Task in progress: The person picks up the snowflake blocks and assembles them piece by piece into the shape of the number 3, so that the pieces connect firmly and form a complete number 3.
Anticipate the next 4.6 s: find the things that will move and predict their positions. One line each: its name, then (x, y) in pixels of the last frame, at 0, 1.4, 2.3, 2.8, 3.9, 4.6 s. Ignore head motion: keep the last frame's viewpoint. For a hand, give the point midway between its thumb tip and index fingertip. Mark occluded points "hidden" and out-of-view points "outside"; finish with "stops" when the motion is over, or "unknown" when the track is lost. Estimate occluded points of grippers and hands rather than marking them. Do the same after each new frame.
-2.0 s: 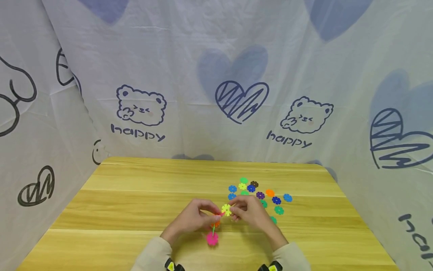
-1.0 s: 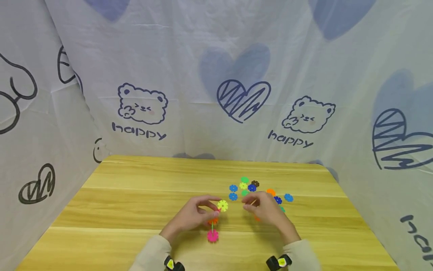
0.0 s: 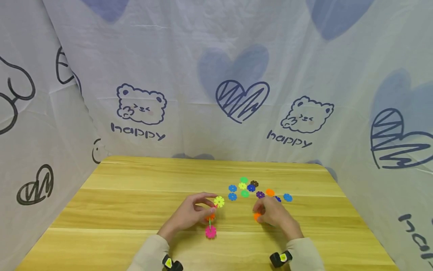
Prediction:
orange snowflake block: (258, 217) (241, 206) (233, 206) (232, 206) stops
right hand: (252, 213) (237, 200) (230, 202) stops

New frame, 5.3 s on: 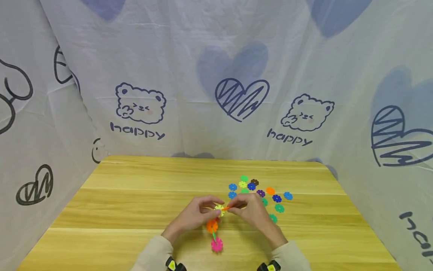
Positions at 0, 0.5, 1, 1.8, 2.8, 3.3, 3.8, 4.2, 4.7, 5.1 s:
orange snowflake block: (226, 209) (225, 209) (222, 206) (218, 203) (219, 203) (220, 205) (220, 206) stops
teal snowflake block: (273, 218) (273, 218) (273, 218) (273, 218) (271, 219) (262, 213) (257, 209) (252, 206) (248, 204) (243, 205)
left hand: (221, 204) (219, 205) (217, 203) (213, 200) (214, 201) (214, 202) (215, 203) stops
right hand: (225, 205) (227, 204) (246, 197) (260, 207) (265, 215) (255, 205) (250, 200) (245, 197) (242, 196) (238, 197)

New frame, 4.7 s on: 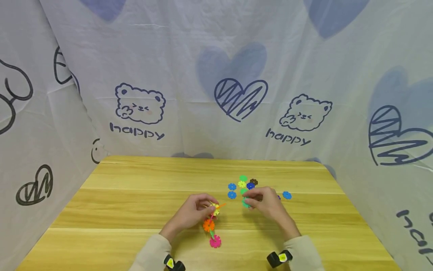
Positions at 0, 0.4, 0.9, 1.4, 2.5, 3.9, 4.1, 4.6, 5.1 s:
teal snowflake block: (247, 203) (242, 204) (235, 205) (233, 206) (231, 208) (229, 210) stops
right hand: (241, 195) (238, 197) (231, 198) (229, 199) (227, 201) (226, 203) stops

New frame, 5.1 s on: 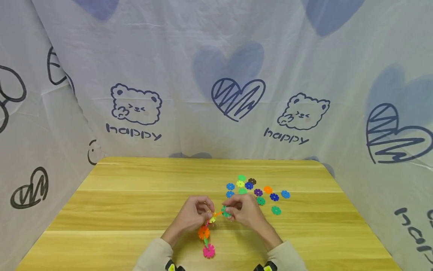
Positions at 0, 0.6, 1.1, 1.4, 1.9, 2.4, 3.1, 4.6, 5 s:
multicolored snowflake block chain: (204, 232) (203, 233) (210, 226) (210, 226) (206, 221) (201, 219) stops
teal snowflake block: (225, 212) (225, 214) (227, 203) (225, 202) (214, 196) (209, 196) stops
teal snowflake block: (260, 201) (260, 201) (260, 201) (260, 201) (260, 201) (260, 201) (261, 204) (231, 195) (225, 194)
left hand: (210, 210) (210, 211) (215, 202) (220, 200) (214, 194) (208, 194) stops
right hand: (222, 204) (221, 206) (226, 197) (224, 195) (235, 186) (251, 193) (256, 197) (230, 189) (224, 190)

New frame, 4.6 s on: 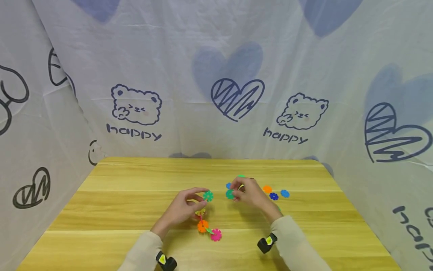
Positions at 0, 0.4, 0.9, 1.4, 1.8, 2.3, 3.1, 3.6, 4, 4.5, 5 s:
teal snowflake block: (208, 196) (209, 196) (209, 197) (210, 198) (211, 198) (210, 201) (209, 201) (206, 201) (204, 201) (203, 201) (206, 205)
teal snowflake block: (230, 194) (224, 193) (219, 195) (218, 196) (217, 197) (216, 200) (217, 200) (213, 199) (211, 199) stops
right hand: (229, 189) (224, 189) (219, 191) (218, 195) (217, 194) (217, 197) (219, 195) (231, 188) (226, 191) stops

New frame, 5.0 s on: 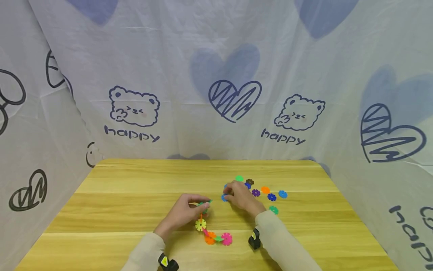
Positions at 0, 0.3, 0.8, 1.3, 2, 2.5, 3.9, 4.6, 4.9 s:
light blue snowflake block: (225, 198) (226, 198) (228, 196) (229, 196) (225, 192) (219, 195) (216, 198) (213, 194) (212, 195)
right hand: (222, 193) (222, 195) (223, 195) (225, 190) (222, 187) (216, 189) (212, 192) (211, 189) (210, 188)

